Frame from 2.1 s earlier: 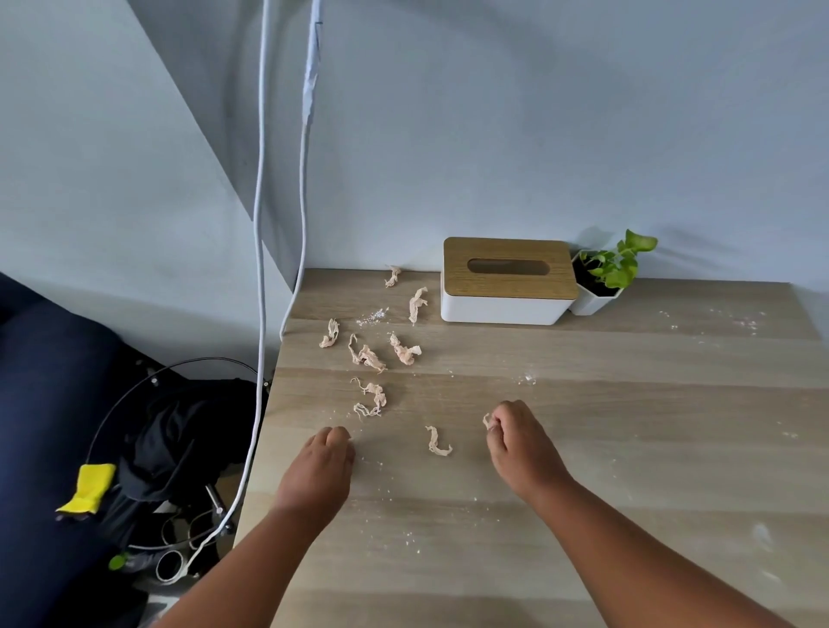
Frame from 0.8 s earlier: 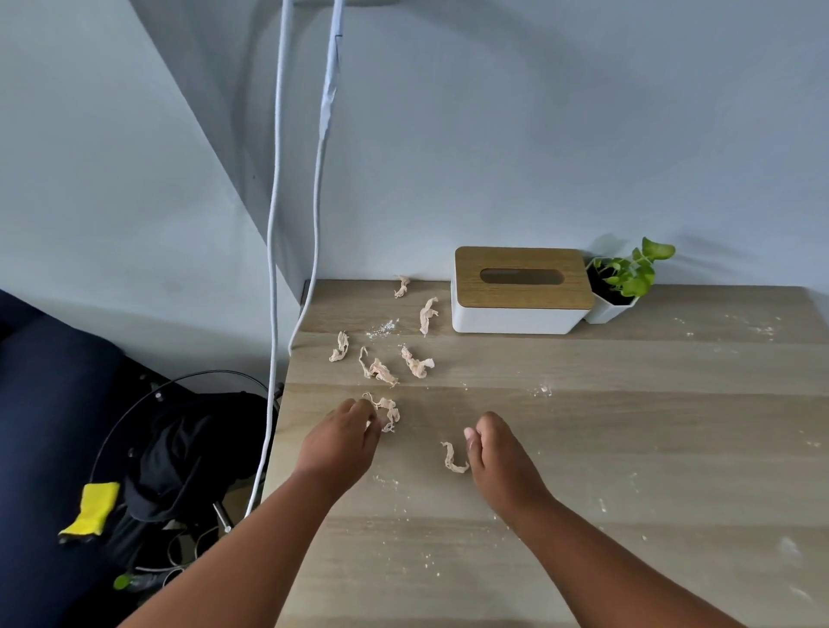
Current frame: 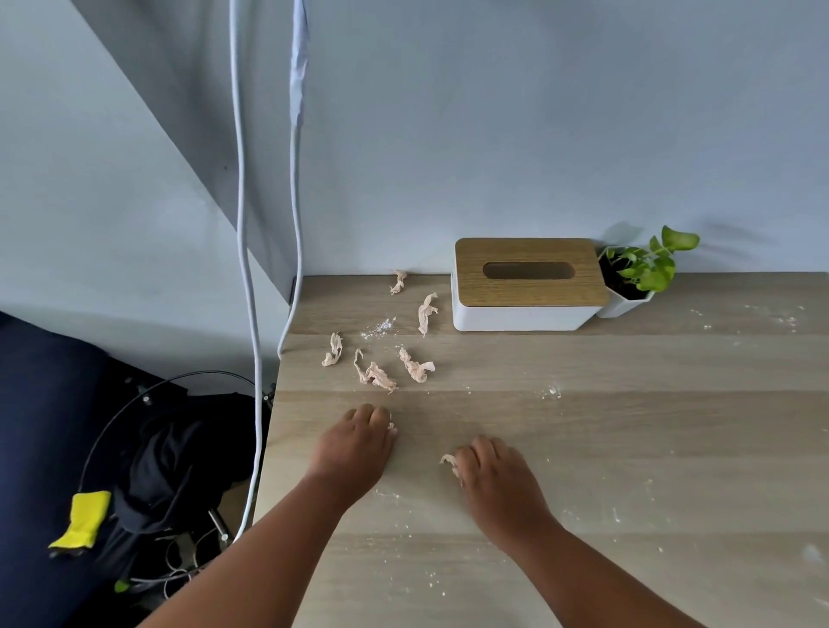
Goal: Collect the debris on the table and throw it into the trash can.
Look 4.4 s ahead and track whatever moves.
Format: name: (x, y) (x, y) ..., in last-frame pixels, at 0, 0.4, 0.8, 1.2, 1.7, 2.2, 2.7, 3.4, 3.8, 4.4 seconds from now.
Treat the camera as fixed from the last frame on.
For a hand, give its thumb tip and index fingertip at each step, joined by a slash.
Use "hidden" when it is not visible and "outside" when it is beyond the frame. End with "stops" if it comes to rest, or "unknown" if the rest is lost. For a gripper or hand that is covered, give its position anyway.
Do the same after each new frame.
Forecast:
crumpled tissue scraps: (391, 427) (371, 419) (367, 443) (360, 429) hidden hidden hidden (347, 408) stops
twisted tissue scrap: (451, 464) (467, 441) (451, 400) hidden hidden hidden hidden hidden hidden hidden
twisted tissue scrap: (376, 374) (376, 374) (376, 374) (376, 374) (380, 378) (361, 357) (357, 370) hidden hidden hidden
twisted tissue scrap: (416, 368) (416, 368) (416, 368) (416, 368) (412, 365) (402, 357) stops
left hand: (390, 430)/(380, 428) (359, 422)/(354, 422) (354, 407)/(353, 409) (355, 378)/(358, 381) (386, 384)/(372, 366) (354, 411)/(358, 403) (338, 388)/(350, 370) (334, 364)/(331, 359) (329, 366)/(332, 356) (355, 406)/(339, 402)
right hand: (463, 469)/(466, 468) (482, 453)/(471, 441) (459, 406)/(460, 408) (452, 376)/(444, 372) (404, 373)/(422, 354) (432, 370)/(426, 364) (425, 334)/(430, 322) (420, 345)/(424, 314) (434, 339)/(425, 322) (409, 372)/(413, 364)

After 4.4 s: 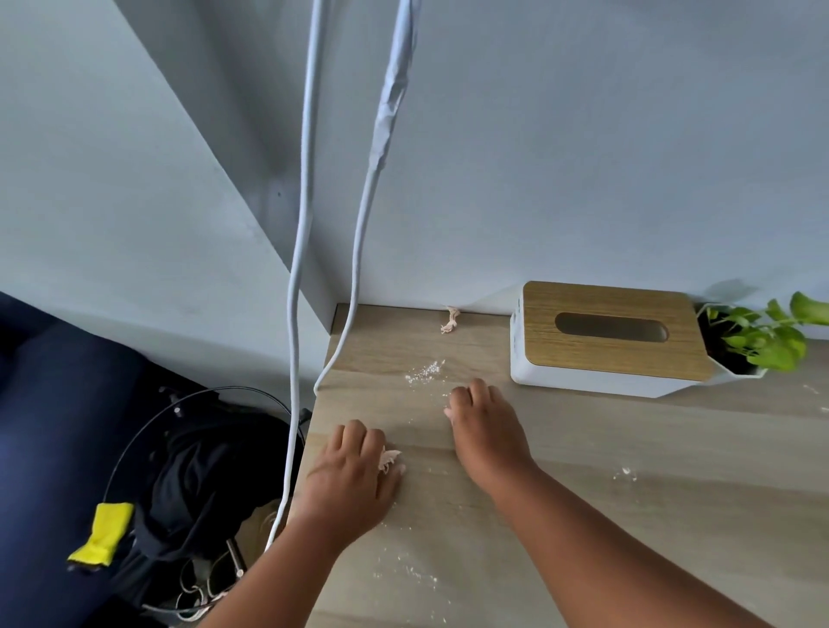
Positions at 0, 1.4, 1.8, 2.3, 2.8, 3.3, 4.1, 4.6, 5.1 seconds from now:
crumpled tissue scraps: hidden (442, 368) (486, 504) outside outside outside outside outside outside
crumpled tissue scraps: (389, 460) (371, 425) (368, 489) (459, 558) outside outside outside outside outside
left hand: (395, 462)/(377, 455) (384, 415)/(368, 429) (389, 472)/(377, 499) (492, 590)/(466, 574) outside outside outside outside outside
right hand: (456, 426)/(462, 418) (459, 383)/(447, 361) (494, 513)/(482, 514) outside outside outside outside outside outside

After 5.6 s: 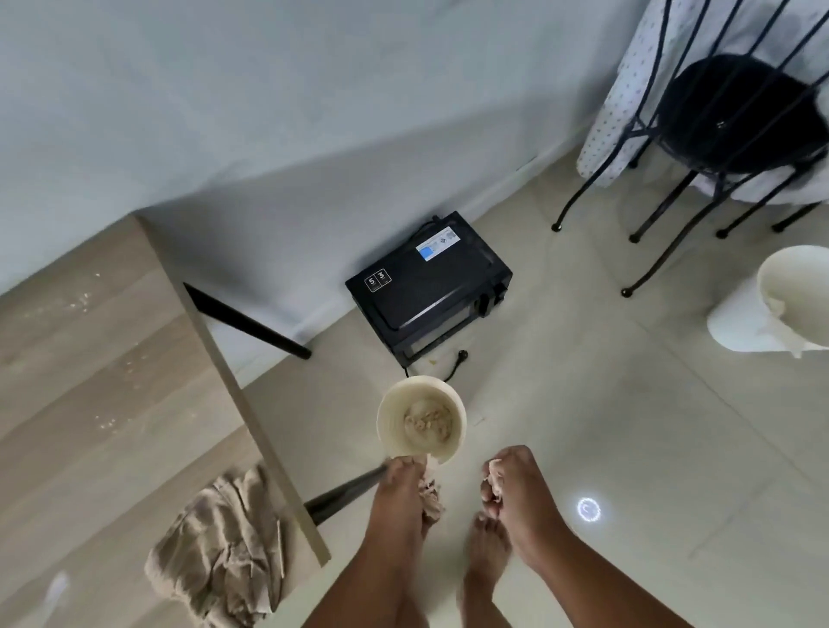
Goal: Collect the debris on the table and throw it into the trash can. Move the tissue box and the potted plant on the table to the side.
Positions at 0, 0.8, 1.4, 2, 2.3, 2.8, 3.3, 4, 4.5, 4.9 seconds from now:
crumpled tissue scraps: (495, 479) (455, 457) (434, 424) hidden hidden hidden hidden hidden hidden hidden
crumpled tissue scraps: (430, 493) (418, 458) (412, 427) hidden hidden hidden hidden hidden hidden hidden
left hand: (422, 465)/(429, 471) (413, 447)/(412, 441) (407, 435)/(405, 430) (420, 435)/(418, 425) (437, 453)/(433, 435) (259, 545)/(261, 536) outside outside outside outside
right hand: (498, 474)/(493, 466) (451, 438)/(449, 435) (440, 427)/(442, 417) (454, 432)/(451, 424) (454, 452)/(448, 441) (321, 485)/(311, 479) outside outside outside outside

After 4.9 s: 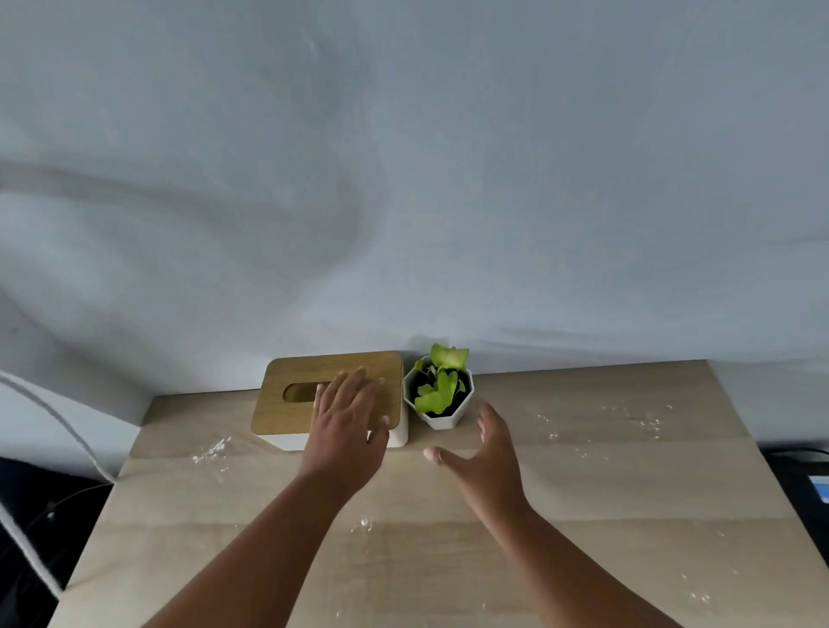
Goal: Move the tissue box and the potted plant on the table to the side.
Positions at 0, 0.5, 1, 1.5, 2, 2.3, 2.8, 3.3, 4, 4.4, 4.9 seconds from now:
small plant in white pot: (439, 392) (438, 390) (464, 394) (530, 388) (638, 377) (684, 378) (703, 378) stops
left hand: (382, 419)/(380, 383) (389, 403)/(385, 375) (391, 404)/(387, 372) (393, 404)/(388, 372) (392, 405)/(387, 373) (391, 405)/(386, 374) (392, 404)/(387, 373) (392, 404)/(387, 372) (384, 401)/(387, 370) (324, 372)/(321, 350) (263, 416)/(239, 383)
right hand: (427, 453)/(471, 398) (422, 423)/(459, 378) (455, 430)/(492, 382) (517, 424)/(561, 381) (615, 407)/(665, 374) (656, 404)/(710, 373) (666, 402)/(723, 374) (661, 403)/(721, 378) (639, 459)/(711, 436) (533, 461)/(589, 434) (364, 447)/(429, 385)

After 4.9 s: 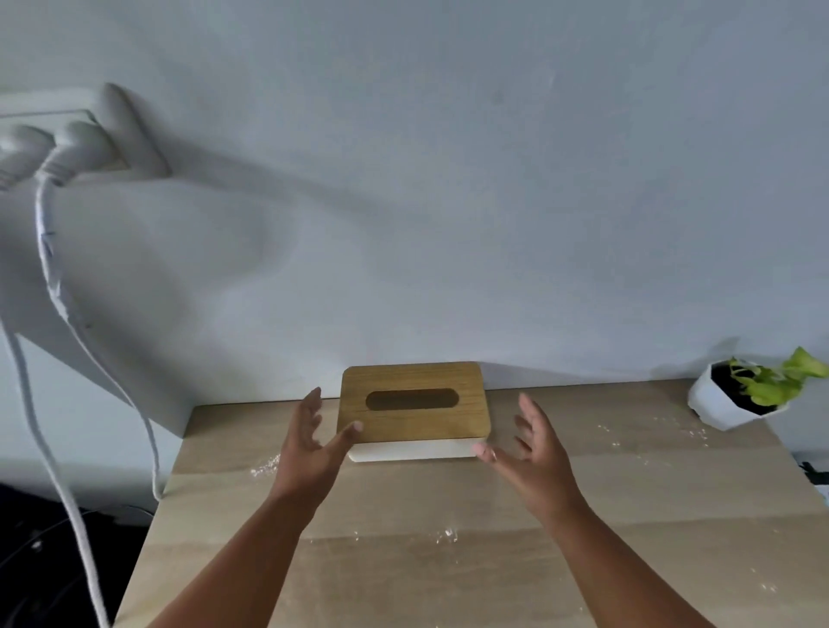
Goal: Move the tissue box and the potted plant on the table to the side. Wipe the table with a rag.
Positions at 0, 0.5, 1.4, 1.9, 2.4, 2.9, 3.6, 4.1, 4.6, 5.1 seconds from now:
white tissue box with wooden lid: (413, 409) (409, 411) (528, 422) (635, 411) (642, 403) stops
left hand: (361, 423)/(322, 390) (370, 446)/(349, 402) (481, 460)/(465, 408) (597, 447)/(577, 399) (617, 438)/(592, 396) (615, 430)/(591, 390) (646, 478)/(600, 424) outside/(628, 579) outside outside
right hand: (476, 453)/(518, 394) (437, 448)/(472, 394) (573, 466)/(608, 414) (698, 453)/(720, 402) (705, 434)/(732, 387) (707, 427)/(734, 382) (749, 464)/(774, 415) outside outside outside

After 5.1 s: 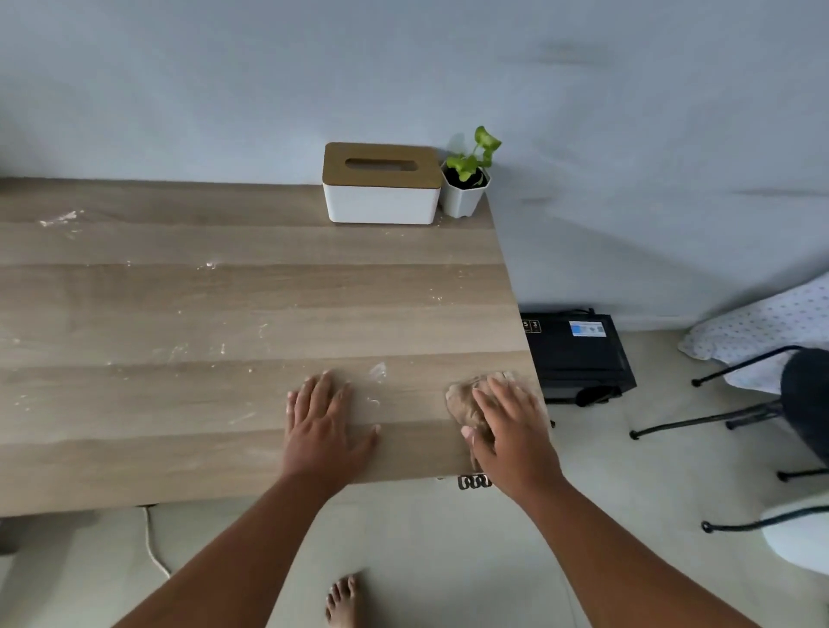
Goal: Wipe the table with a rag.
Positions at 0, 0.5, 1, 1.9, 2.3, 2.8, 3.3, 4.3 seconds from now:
beige rag: (490, 412) (489, 395) (471, 326) (463, 361) (408, 383) (417, 362) (465, 372) (441, 274)
left hand: (376, 426)/(346, 383) (374, 427)/(346, 384) (373, 417)/(343, 380) (367, 417)/(345, 380) (352, 408)/(344, 380) stops
right hand: (469, 429)/(478, 392) (470, 408)/(471, 375) (447, 331)/(455, 305) (446, 371)/(445, 341) (399, 412)/(385, 380) (391, 379)/(395, 350) (448, 384)/(450, 354) (416, 275)/(427, 257)

